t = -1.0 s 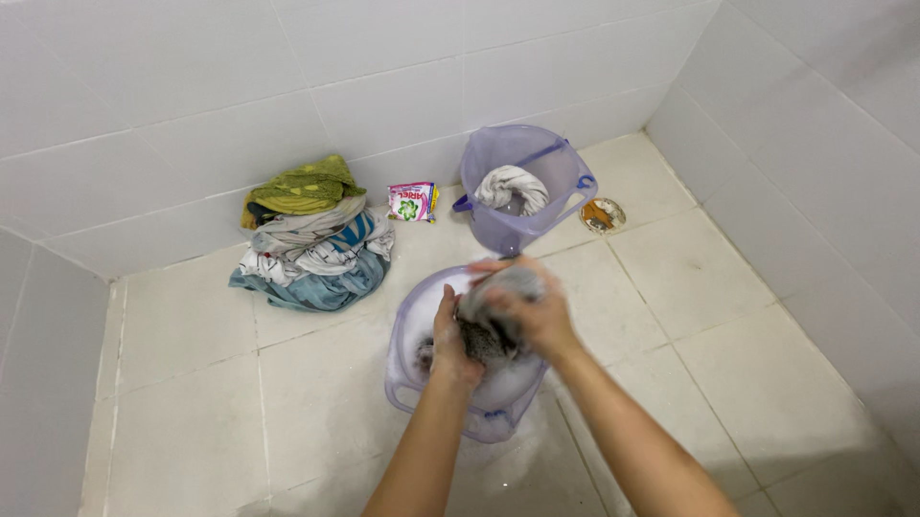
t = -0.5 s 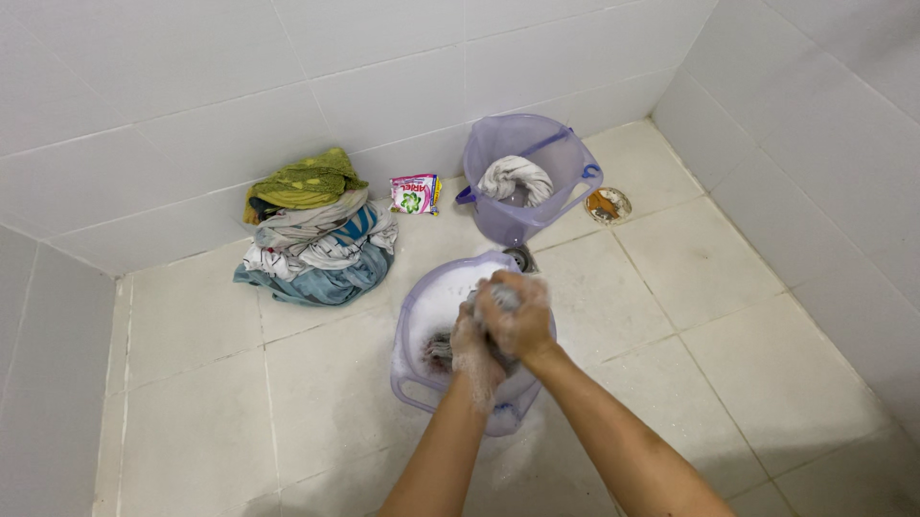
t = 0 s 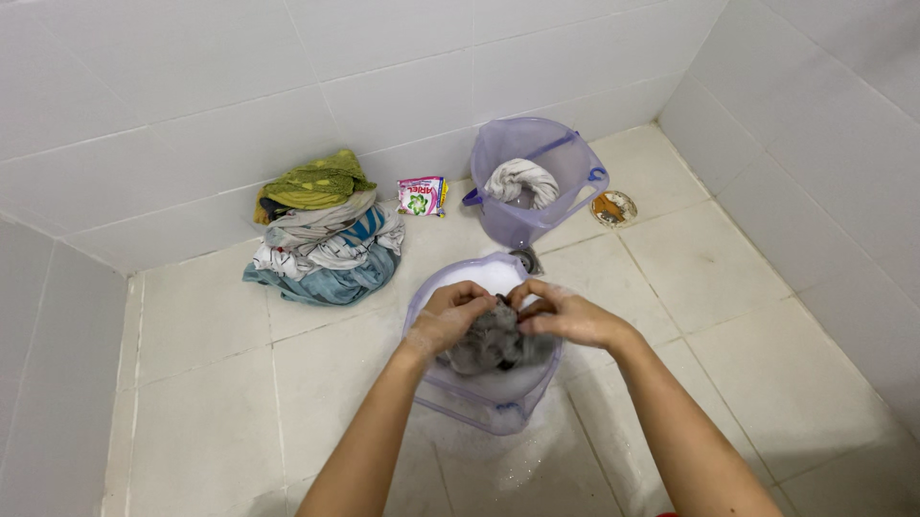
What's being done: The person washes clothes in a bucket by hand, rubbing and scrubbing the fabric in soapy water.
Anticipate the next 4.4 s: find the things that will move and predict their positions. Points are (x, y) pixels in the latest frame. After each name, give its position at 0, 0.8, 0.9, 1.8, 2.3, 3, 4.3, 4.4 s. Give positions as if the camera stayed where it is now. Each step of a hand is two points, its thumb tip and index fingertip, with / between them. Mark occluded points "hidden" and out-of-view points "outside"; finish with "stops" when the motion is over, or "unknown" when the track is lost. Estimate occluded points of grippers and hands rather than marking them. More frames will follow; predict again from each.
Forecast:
grey and black garment: (492, 337) (474, 329) (477, 325) (499, 301) (480, 280) (500, 303) (493, 301) (476, 322)
left hand: (488, 298)/(491, 302) (458, 241)/(463, 220) (455, 246)/(460, 222) (502, 287)/(525, 306) (435, 262)/(484, 260) (499, 287)/(507, 291) (435, 288)/(467, 284) (445, 292)/(477, 296)
right hand: (524, 329)/(512, 308) (520, 411)/(511, 367) (517, 394)/(504, 362) (539, 300)/(520, 266) (494, 324)/(473, 311) (541, 264)/(530, 274) (521, 259)/(518, 259) (464, 303)/(464, 313)

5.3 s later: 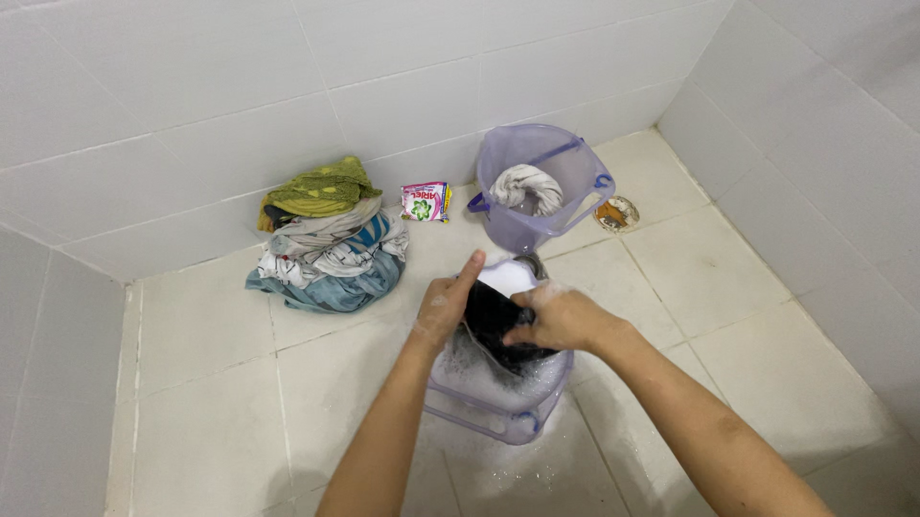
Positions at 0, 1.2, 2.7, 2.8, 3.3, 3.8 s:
grey and black garment: (497, 327) (571, 286) (533, 344) (542, 350) (515, 350) (483, 351)
left hand: (481, 264)/(485, 300) (488, 363)/(471, 340) (484, 385)/(483, 365) (481, 388)/(481, 372) (467, 383)/(465, 380) (478, 327)/(491, 331)
right hand: (514, 349)/(519, 312) (652, 198)/(607, 199) (513, 377)/(493, 327) (516, 379)/(496, 336) (522, 372)/(509, 353) (535, 332)/(522, 319)

